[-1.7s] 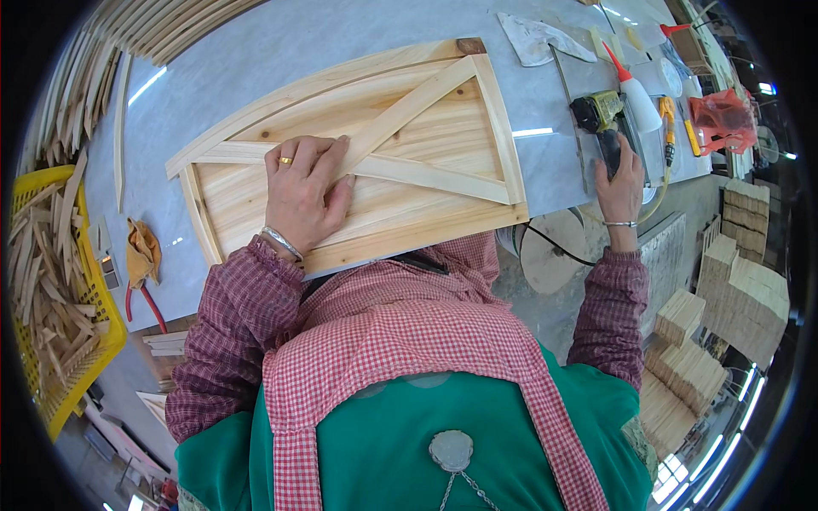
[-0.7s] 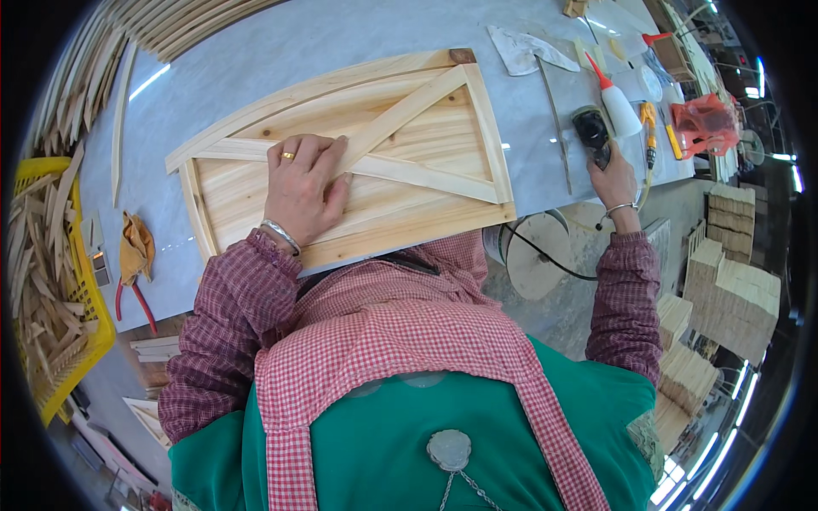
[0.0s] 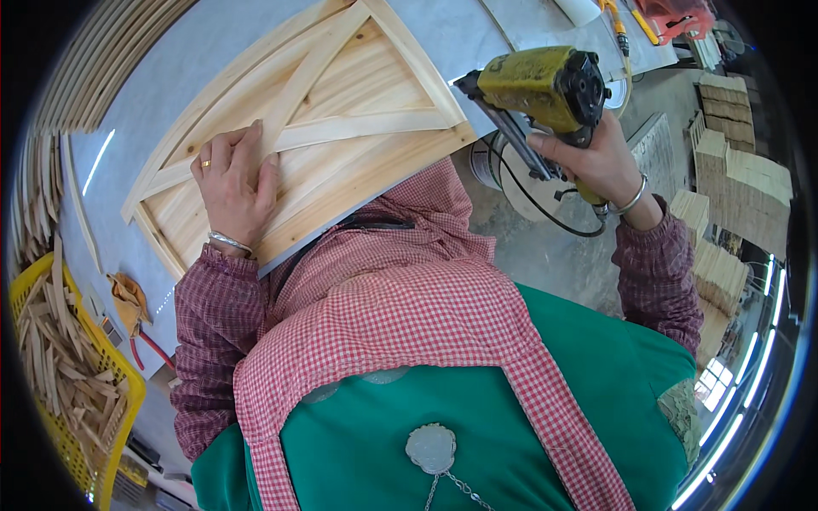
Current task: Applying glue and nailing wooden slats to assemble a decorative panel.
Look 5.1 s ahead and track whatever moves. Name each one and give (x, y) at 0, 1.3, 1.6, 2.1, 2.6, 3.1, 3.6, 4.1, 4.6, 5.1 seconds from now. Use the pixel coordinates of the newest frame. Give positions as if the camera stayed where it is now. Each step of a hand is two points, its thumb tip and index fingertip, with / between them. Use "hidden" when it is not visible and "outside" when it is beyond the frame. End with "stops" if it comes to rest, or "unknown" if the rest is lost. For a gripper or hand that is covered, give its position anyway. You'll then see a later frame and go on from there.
yellow pneumatic nail gun: (547, 102) (528, 128) (526, 124) (425, 89) (329, 102) (310, 92) outside outside (328, 11) (294, 74)
right hand: (534, 138)/(540, 121) (524, 169)/(523, 139) (527, 167)/(525, 136) (431, 159)/(431, 116) (353, 159)/(361, 119) (337, 143)/(341, 105) (437, 11)/(458, 5) (436, 13)/(462, 13) (337, 71)/(358, 52) (312, 134)/(322, 97)

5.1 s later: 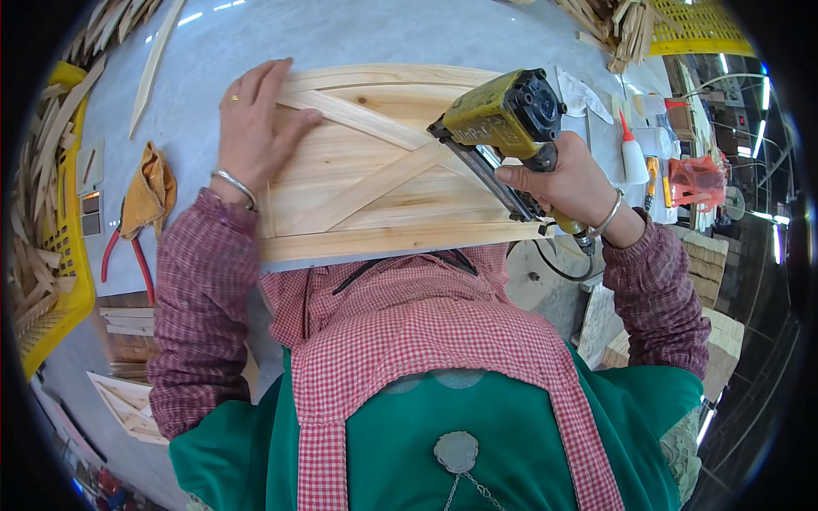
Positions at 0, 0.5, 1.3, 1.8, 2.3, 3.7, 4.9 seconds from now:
arched wooden panel with X brace: (419, 156) (410, 156) (446, 165) (402, 163) (386, 152) (393, 135) (397, 149)
yellow pneumatic nail gun: (505, 128) (482, 129) (483, 239) (367, 158) (355, 161) (270, 211) (605, 148)
left hand: (313, 108)/(290, 61) (310, 108)/(292, 69) (371, 108)/(349, 59) (334, 136)/(303, 85) (297, 251)/(280, 220) (291, 245)/(275, 212) (218, 218)/(213, 198)
right hand: (498, 174)/(502, 153) (484, 180)/(492, 157) (451, 141)/(473, 116) (452, 149)/(478, 145) (429, 216)/(425, 178) (359, 247)/(368, 211) (601, 167)/(625, 159)

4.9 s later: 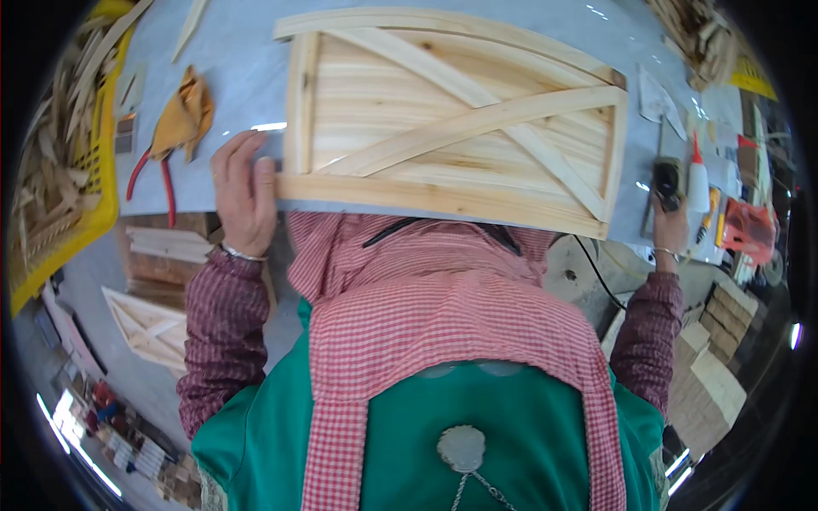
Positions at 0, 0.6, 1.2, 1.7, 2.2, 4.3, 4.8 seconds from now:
left hand: (267, 157)/(264, 137) (277, 147)/(274, 128) (287, 148)/(282, 128) (290, 146)/(285, 126) (287, 142)/(283, 125) unknown
right hand: (655, 194)/(678, 195) (590, 109)/(601, 103) (364, 146)/(383, 128) (338, 150)/(368, 137) (375, 187)/(379, 183) (476, 194)/(413, 171) (470, 189)/(436, 174)

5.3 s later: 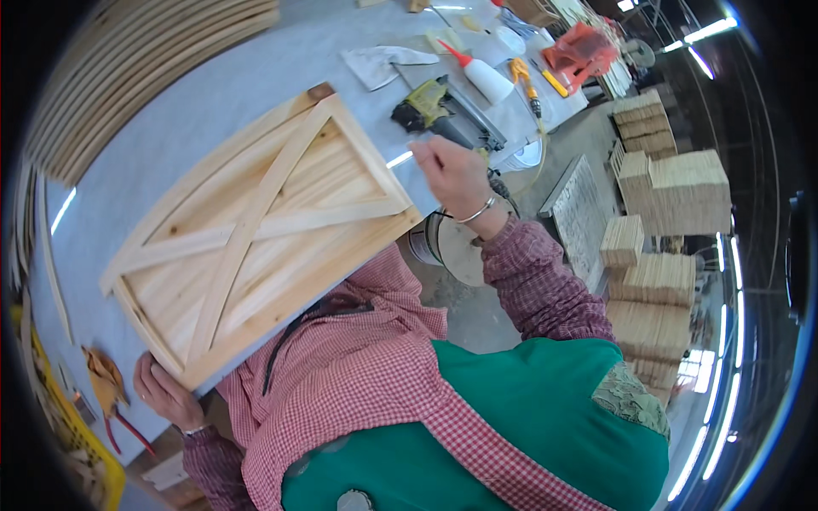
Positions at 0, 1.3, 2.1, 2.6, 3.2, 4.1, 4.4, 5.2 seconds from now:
round white jar lid: (510, 38) (524, 35) (526, 112) (526, 112) (526, 112) hidden hidden hidden
small metal putty blade: hidden hidden hidden hidden hidden (333, 112) (231, 242) (238, 231)
left hand: (154, 369)/(146, 355) (137, 388)/(132, 380) (159, 374)/(141, 378) (162, 369)/(139, 375) (159, 370)/(141, 377) (147, 370)/(138, 362) stops
right hand: (411, 151)/(427, 161) (506, 39)/(537, 35) (517, 51)/(515, 48) (515, 54)/(514, 50) (517, 49)/(521, 49) (356, 112)/(342, 103) (258, 242)/(235, 231) (251, 227)/(246, 221)

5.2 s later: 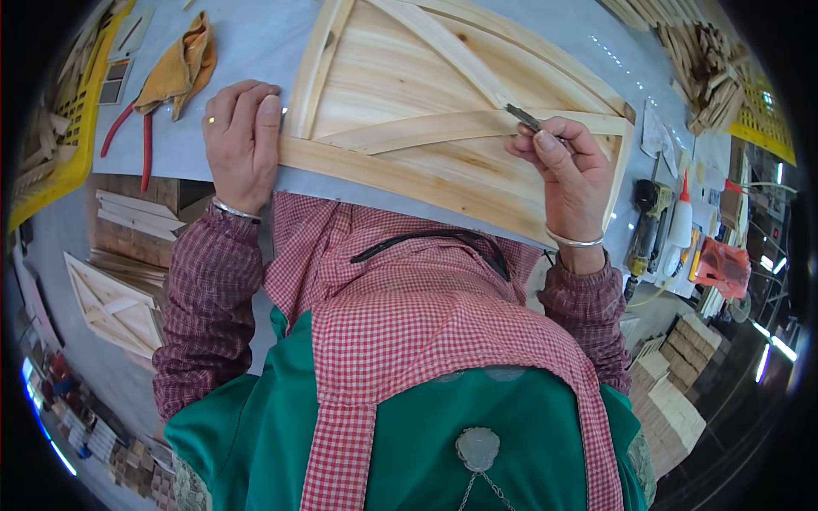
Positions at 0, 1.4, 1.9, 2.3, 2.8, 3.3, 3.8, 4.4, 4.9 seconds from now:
small metal putty blade: (528, 121) (379, 160) (402, 148) (378, 165) (366, 153) (334, 157) (325, 143) (319, 171) (373, 153)
left hand: (272, 100)/(272, 90) (279, 100)/(275, 98) (281, 100)/(276, 97) (280, 100)/(275, 97) (281, 100)/(277, 99) (277, 99)/(277, 93) (268, 98)/(276, 91) (273, 98)/(275, 92) (277, 81)/(279, 73)
right hand: (547, 135)/(541, 124) (400, 163)/(403, 159) (425, 165)/(422, 144) (423, 199)/(383, 164) (415, 194)/(372, 151) (390, 196)/(342, 154) (377, 182)/(335, 145) (379, 195)/(337, 161) (416, 196)/(379, 161)

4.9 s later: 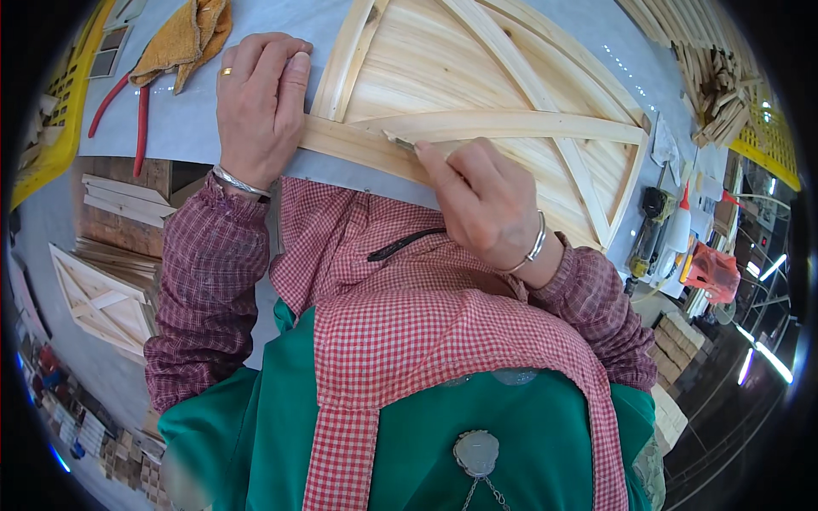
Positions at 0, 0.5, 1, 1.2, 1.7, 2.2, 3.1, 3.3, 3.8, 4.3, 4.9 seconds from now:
small metal putty blade: (405, 144) (415, 162) (423, 161) (426, 161) (432, 152) (425, 143) (546, 125) (564, 130) (534, 127) (563, 122) (550, 114)
right hand: (445, 193)/(415, 155) (464, 206)/(433, 162) (457, 191)/(439, 161) (456, 170)/(450, 155) (457, 161)/(460, 151) (451, 157)/(451, 148) (550, 153)/(553, 136) (569, 158)/(573, 135) (549, 166)/(548, 134) (575, 128)/(577, 118) (564, 112)/(567, 109)

